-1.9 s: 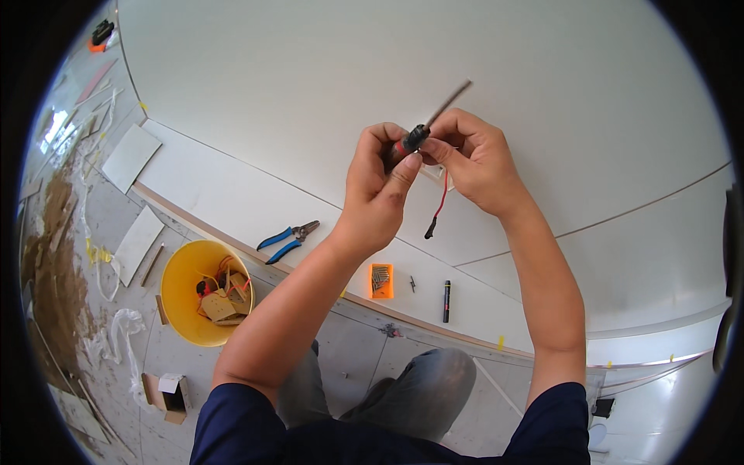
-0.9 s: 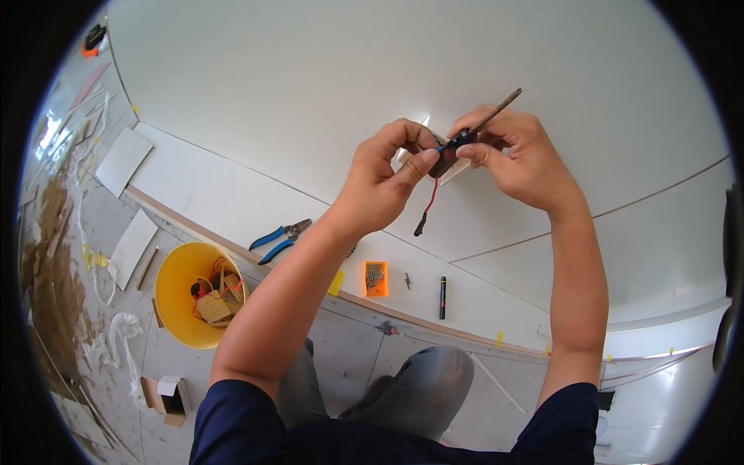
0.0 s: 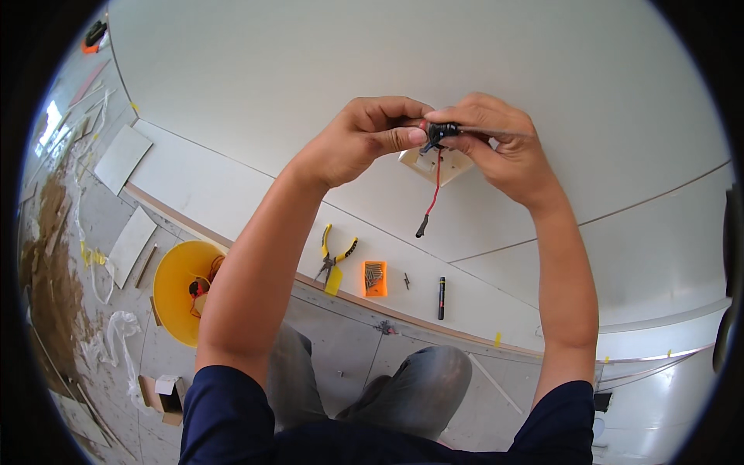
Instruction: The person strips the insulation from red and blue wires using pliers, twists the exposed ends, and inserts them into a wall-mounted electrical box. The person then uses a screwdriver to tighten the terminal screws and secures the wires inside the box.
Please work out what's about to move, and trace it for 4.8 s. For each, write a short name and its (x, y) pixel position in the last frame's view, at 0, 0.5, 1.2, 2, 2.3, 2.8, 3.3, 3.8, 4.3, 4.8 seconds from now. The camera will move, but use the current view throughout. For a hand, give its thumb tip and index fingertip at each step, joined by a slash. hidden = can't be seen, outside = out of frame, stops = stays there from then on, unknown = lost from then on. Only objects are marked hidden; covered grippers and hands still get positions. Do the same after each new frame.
screwdriver with dark red handle: (446, 130) (409, 128) (407, 121) (392, 133) (428, 138) (464, 145) (461, 136) (445, 125) (419, 115) (414, 119)
blue wire: (427, 145) hidden hidden hidden hidden (444, 150) (443, 143) (434, 140) (413, 144) hidden
left hand: (425, 135)/(437, 124) (399, 143)/(400, 133) (394, 137)/(404, 133) (384, 146)/(389, 141) (419, 163)/(403, 145) (437, 151)/(440, 150) (441, 147)/(434, 149) (427, 141)/(424, 141) (407, 135)/(402, 116) (399, 136)/(406, 136)
right hand: (447, 140)/(433, 120) (405, 152)/(409, 150) (411, 134)/(418, 143) (403, 145)/(399, 143) (423, 151)/(422, 141) (453, 158)/(445, 144) (458, 147)/(452, 137) (447, 137)/(429, 128) (422, 134)/(414, 128) (413, 138)/(416, 143)

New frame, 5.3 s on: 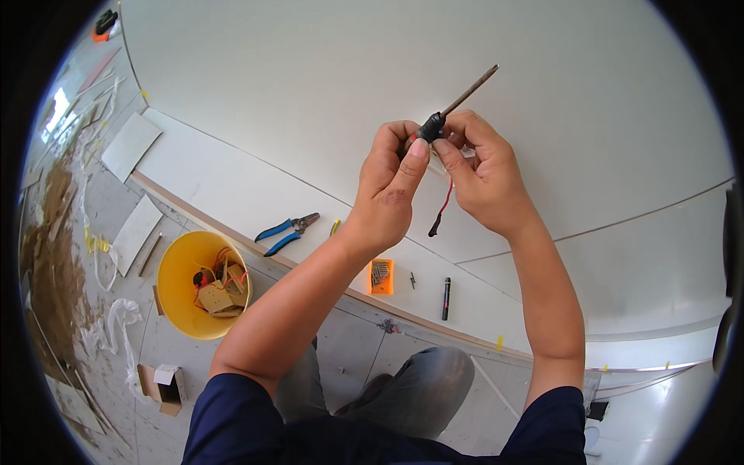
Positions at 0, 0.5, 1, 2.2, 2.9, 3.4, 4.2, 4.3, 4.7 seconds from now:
screwdriver with dark red handle: (434, 124) (409, 126) (395, 131) (387, 127) (532, 239) (521, 298) (498, 284) (490, 284) (470, 276)
blue wire: hidden hidden hidden (410, 139) (454, 164) stops
left hand: (419, 138)/(423, 139) (399, 139)/(412, 142) (378, 132)/(400, 153) (389, 138)/(406, 162) (472, 201)/(443, 260) (472, 280)/(469, 329) (465, 290)/(461, 320) (467, 291)/(461, 323) (447, 305)/(424, 316)
right hand: (437, 143)/(435, 135) (426, 142)/(425, 139) (411, 147)/(410, 138) (402, 144)/(415, 148) (465, 255)/(460, 187) (499, 296)/(465, 278) (488, 288)/(468, 290) (482, 284)/(463, 290) (454, 270)/(447, 277)

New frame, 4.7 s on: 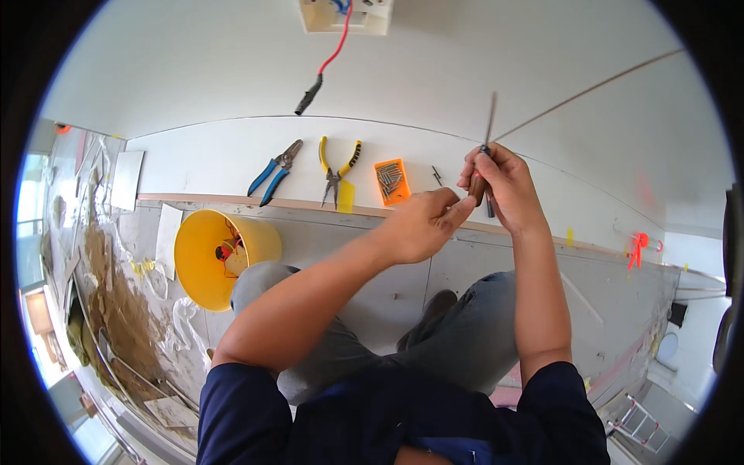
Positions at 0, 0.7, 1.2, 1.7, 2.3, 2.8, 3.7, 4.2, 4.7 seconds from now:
screwdriver with dark red handle: (482, 157) (436, 171) (403, 182) stops
blue-handled wire stripper: (278, 170) (278, 170) (290, 161) (263, 158) (270, 53) (298, 53) (324, 40) stops
blue wire: (341, 6) (341, 6) (341, 6) (372, 25) outside outside (308, 4) (309, 5) (315, 1)
left hand: (473, 204)/(452, 222) (399, 242)/(376, 224) (287, 193)/(270, 174) (263, 187)/(257, 173) (287, 59)/(315, 56) (297, 104)/(258, 59) (305, 99)/(271, 43) (305, 98)/(291, 44) (308, 98)/(301, 49)
right hand: (473, 153)/(467, 164) (428, 174)/(442, 175) (430, 144)/(443, 140) (365, 31)/(346, 13) outside (315, 2)/(311, 14) (320, 8)/(320, 19) (326, 6)/(318, 17) (331, 6)/(323, 17)

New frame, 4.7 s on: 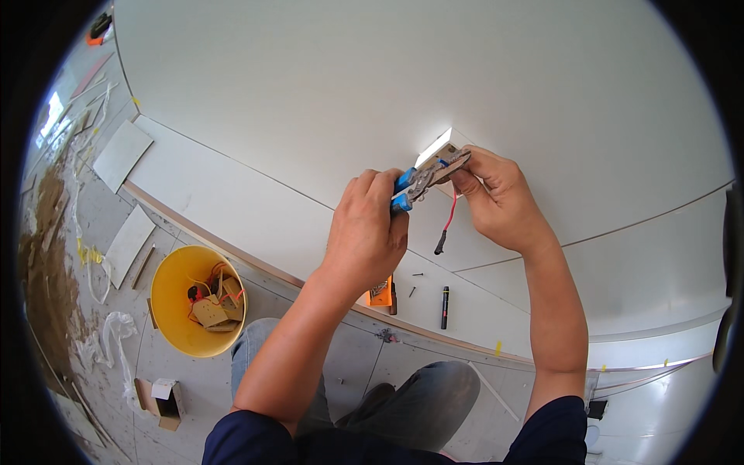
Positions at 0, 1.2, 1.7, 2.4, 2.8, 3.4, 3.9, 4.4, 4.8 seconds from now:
blue-handled wire stripper: (418, 181) (413, 181) (412, 178) (410, 177) (390, 167) (397, 175) stops
blue wire: (444, 163) (436, 164) (434, 163) (432, 161) (419, 150) (417, 153) (415, 142) (415, 140) (413, 145)
left hand: (385, 215)/(398, 175) (382, 214)/(398, 170) (376, 212)/(388, 162) (375, 208)/(384, 172) (362, 187)/(356, 165) (391, 187)/(376, 193) (386, 192)/(377, 193) (388, 208)/(390, 198) (387, 209)/(387, 191)
right hand: (451, 172)/(440, 174) (449, 173)/(431, 170) (446, 173)/(429, 167) (446, 171)/(428, 166) (430, 158)/(417, 159) (431, 159)/(419, 162) (395, 197)/(418, 158) (386, 207)/(422, 155) (385, 211)/(431, 163)

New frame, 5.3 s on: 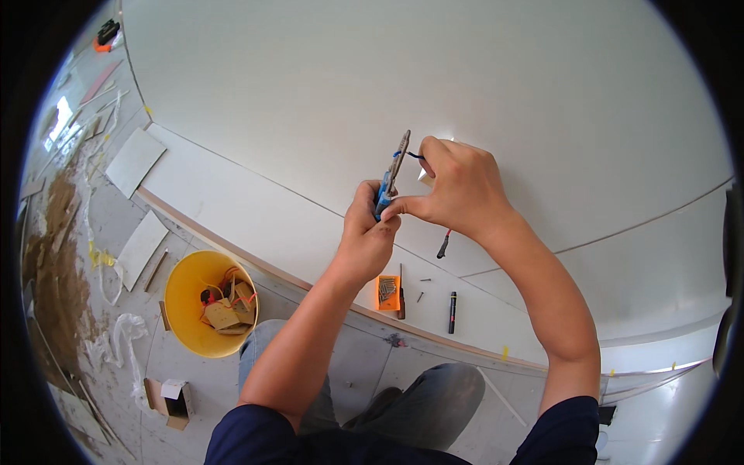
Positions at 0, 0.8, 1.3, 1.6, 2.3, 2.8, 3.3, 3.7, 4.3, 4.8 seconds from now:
blue-handled wire stripper: (389, 181) (349, 168) (373, 179) (372, 178) (371, 179) (380, 187) (344, 185) (330, 232) (299, 237) (303, 240)
blue wire: (414, 155) (427, 152) (424, 159) (425, 158) (426, 160) (439, 174) (451, 170) stops
left hand: (392, 215)/(392, 197) (355, 190)/(340, 165) (355, 209)/(352, 169) (353, 207)/(349, 171) (349, 206)/(345, 171) (356, 212)/(357, 181) (338, 208)/(338, 195) (318, 242)/(309, 243) (297, 256)/(285, 246) (299, 261)/(287, 245)
right hand: (386, 213)/(433, 175) (409, 189)/(425, 160) (436, 165)/(428, 167) (437, 164)/(430, 169) (438, 168)/(434, 173) (452, 177)/(439, 176) (460, 241)/(457, 224) (432, 252)/(438, 239) (444, 278)/(447, 271) (435, 279)/(433, 272)

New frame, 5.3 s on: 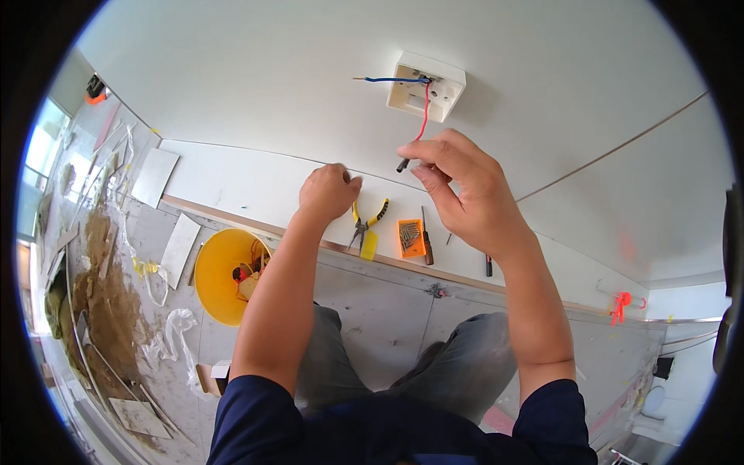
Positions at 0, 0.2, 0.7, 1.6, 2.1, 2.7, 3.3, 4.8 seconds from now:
red wire with taped end: (424, 123) (426, 125) (428, 123) (439, 133) (443, 131) (446, 130) (443, 127) (448, 135)
left hand: (355, 184)/(344, 186) (403, 141)/(408, 161) (435, 136)/(419, 163) (455, 146)/(438, 173) (456, 143)/(440, 174) (469, 146)/(453, 174) (471, 150)/(453, 174) (441, 194)/(438, 205)
right hand: (424, 170)/(412, 157) (430, 169)/(424, 163) (451, 176)/(456, 172) (453, 187)/(457, 196) (440, 197)/(436, 203) (470, 196)/(449, 189) (452, 185)/(464, 188) (455, 179)/(455, 187)

